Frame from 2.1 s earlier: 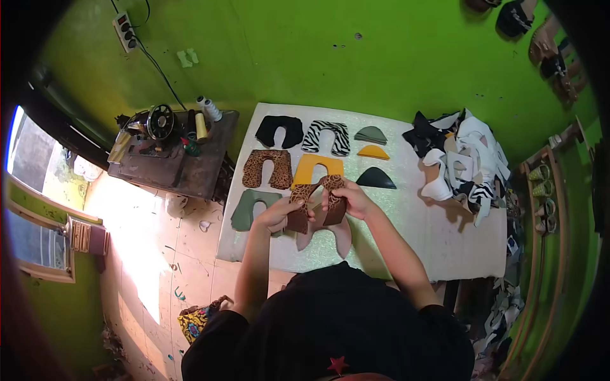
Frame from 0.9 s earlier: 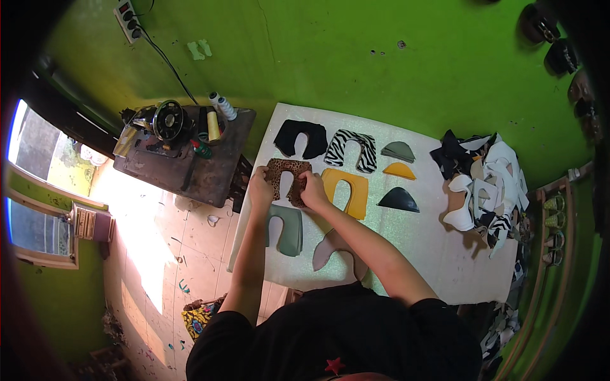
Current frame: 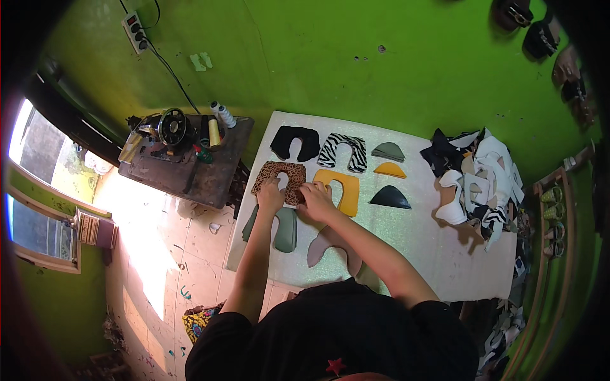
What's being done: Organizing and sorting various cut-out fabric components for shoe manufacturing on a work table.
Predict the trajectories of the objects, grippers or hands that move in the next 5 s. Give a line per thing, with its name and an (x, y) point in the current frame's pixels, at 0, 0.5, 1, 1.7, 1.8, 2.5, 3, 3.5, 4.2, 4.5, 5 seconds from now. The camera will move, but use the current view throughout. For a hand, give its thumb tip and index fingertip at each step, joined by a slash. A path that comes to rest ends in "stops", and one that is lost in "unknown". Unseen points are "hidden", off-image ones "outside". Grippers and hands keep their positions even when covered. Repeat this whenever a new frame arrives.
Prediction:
zebra-print U-shaped fabric piece: hidden hidden hidden hidden hidden hidden hidden hidden (484, 180) (499, 172) (523, 168)
left hand: (284, 190)/(279, 181) (371, 221)/(371, 207) (425, 230)/(427, 217) (432, 224)/(431, 213) stops

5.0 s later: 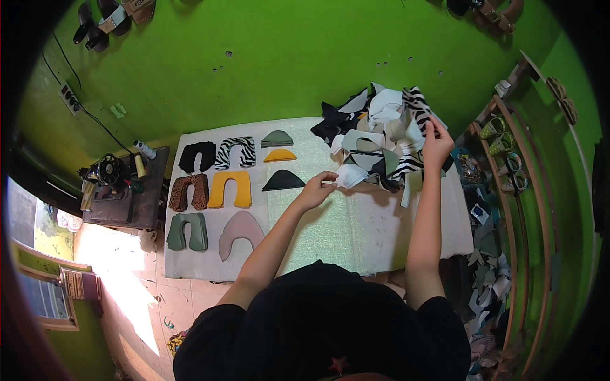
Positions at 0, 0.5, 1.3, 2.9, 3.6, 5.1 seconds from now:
zebra-print U-shaped fabric piece: (417, 104) (412, 103) (298, 177) (244, 168) (237, 143) (235, 142)
left hand: (336, 186)/(337, 177) (335, 184)/(337, 176) (293, 198)/(294, 186) (234, 187)/(235, 179) (227, 158)/(224, 146) (322, 196)/(320, 182)
right hand: (429, 122)/(429, 118) (424, 126)/(426, 120) (329, 195)/(335, 190) (271, 184)/(272, 178) (257, 157)/(261, 151) (353, 173)/(356, 162)

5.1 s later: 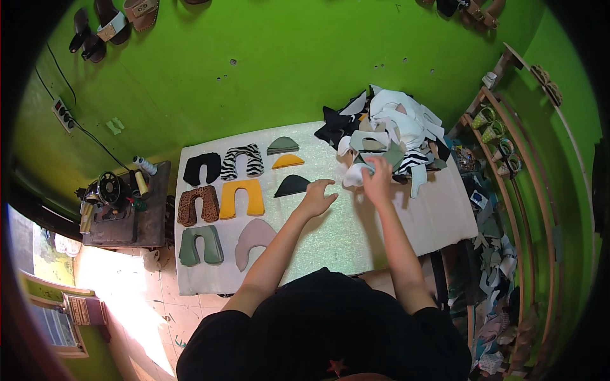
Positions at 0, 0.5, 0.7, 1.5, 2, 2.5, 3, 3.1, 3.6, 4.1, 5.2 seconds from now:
black half-moon leather piece: hidden hidden (381, 134) (310, 152) (317, 162) (321, 159) (317, 166) (316, 168) (320, 184) (308, 194) (296, 184)
black half-moon leather piece: hidden hidden hidden hidden (353, 107) (355, 120) (339, 160) (334, 167) (322, 182) (310, 192) (296, 183)
left hand: (336, 196)/(332, 183) (334, 191)/(330, 181) (335, 182)/(334, 177) (317, 168)/(315, 166) (312, 174)/(317, 175) (320, 174)/(320, 169) (318, 179)/(320, 171) (314, 179)/(320, 174) (316, 197)/(316, 187) (302, 209)/(302, 196) (285, 199)/(280, 190)
right hand: (364, 171)/(366, 161) (377, 151)/(375, 146) (376, 137)/(375, 132) (354, 122)/(356, 106) (353, 114)/(356, 106) (357, 128)/(369, 109) (347, 159)/(358, 147) (345, 164)/(355, 154) (331, 180)/(342, 168) (324, 189)/(329, 178) (314, 188)/(316, 185)

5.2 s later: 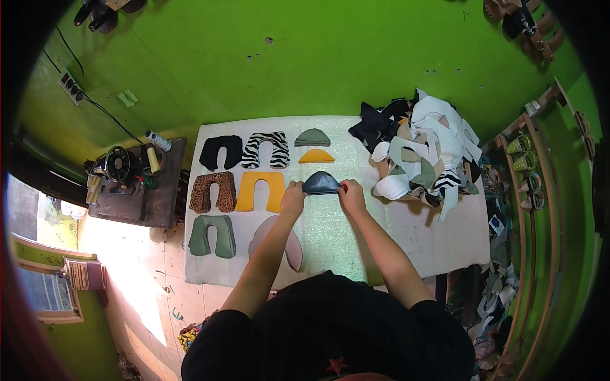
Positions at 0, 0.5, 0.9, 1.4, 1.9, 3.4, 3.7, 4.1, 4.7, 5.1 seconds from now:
dusty pink arch-shaped fabric piece: hidden hidden hidden hidden hidden (417, 161) (446, 146) (426, 166) (369, 193) (336, 215)
left hand: (306, 195)/(302, 185) (308, 196)/(304, 186) (315, 200)/(310, 182) (382, 200)/(382, 177) (384, 195)/(384, 172) (389, 177)/(392, 164) (391, 186)/(390, 176) (390, 171)/(407, 182) (355, 174)/(383, 171) (325, 188)/(356, 194)
right hand: (339, 188)/(341, 185) (335, 194)/(337, 184) (344, 203)/(346, 190) (391, 205)/(394, 199) (403, 204)/(404, 199) (428, 152)/(429, 150) (454, 142)/(452, 141) (433, 166)/(432, 156) (402, 210)/(402, 209) (373, 198)/(378, 185)

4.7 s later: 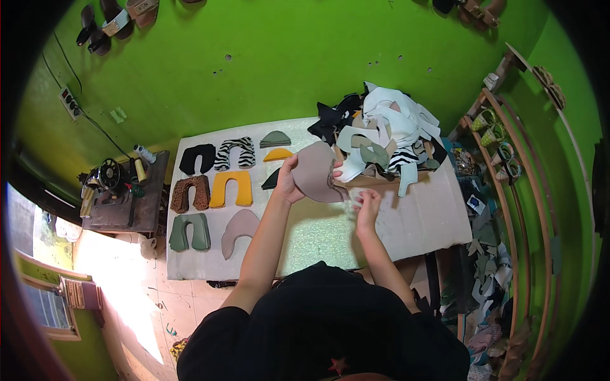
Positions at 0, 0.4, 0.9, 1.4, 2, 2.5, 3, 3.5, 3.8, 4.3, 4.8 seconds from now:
dusty pink arch-shaped fabric piece: (315, 170) (284, 191) (250, 204) (243, 223) (247, 224) (246, 224) (244, 223) stops
left hand: (297, 153)/(327, 150) (272, 166)/(303, 172) (227, 210)/(253, 211) (232, 235)/(232, 227) (241, 243)/(232, 226) (242, 245)/(232, 230) (240, 245)/(227, 231) (244, 243)/(234, 227) (285, 228)/(277, 213) (345, 189)/(342, 168) (345, 180)/(343, 163)
right hand: (360, 191)/(361, 191) (320, 175)/(323, 163) (265, 200)/(271, 197) (264, 228)/(266, 219) (269, 239)/(276, 228) (266, 242)/(276, 231) (269, 236)/(272, 230) (270, 239)/(277, 228) (304, 222)/(308, 213) (385, 153)/(386, 150) (376, 161)/(382, 153)

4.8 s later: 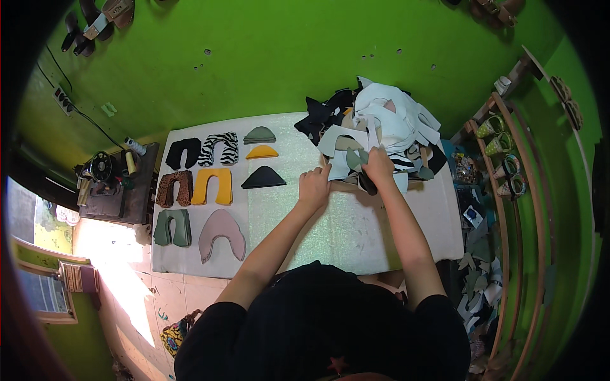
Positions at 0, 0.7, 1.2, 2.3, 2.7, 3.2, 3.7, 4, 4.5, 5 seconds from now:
dusty pink arch-shaped fabric piece: hidden (353, 155) (348, 151) (348, 141) (391, 118) (394, 113) (370, 125) (353, 134) (304, 158) (258, 185)
left hand: (328, 184)/(328, 166) (345, 145)/(347, 135) (346, 156)/(343, 139) (330, 172)/(330, 161) (341, 186)/(340, 176) (346, 178)/(343, 156) (351, 156)/(347, 141) (325, 144)/(324, 140) (290, 148)/(291, 147) (241, 169)/(274, 174)
right hand: (365, 164)/(372, 156) (358, 155)/(363, 151) (354, 155)/(356, 153) (355, 138)/(356, 136) (405, 110)/(406, 109) (406, 107)/(403, 108) (387, 125)/(382, 119) (383, 138)/(383, 128) (340, 176)/(345, 164) (275, 179)/(282, 176)

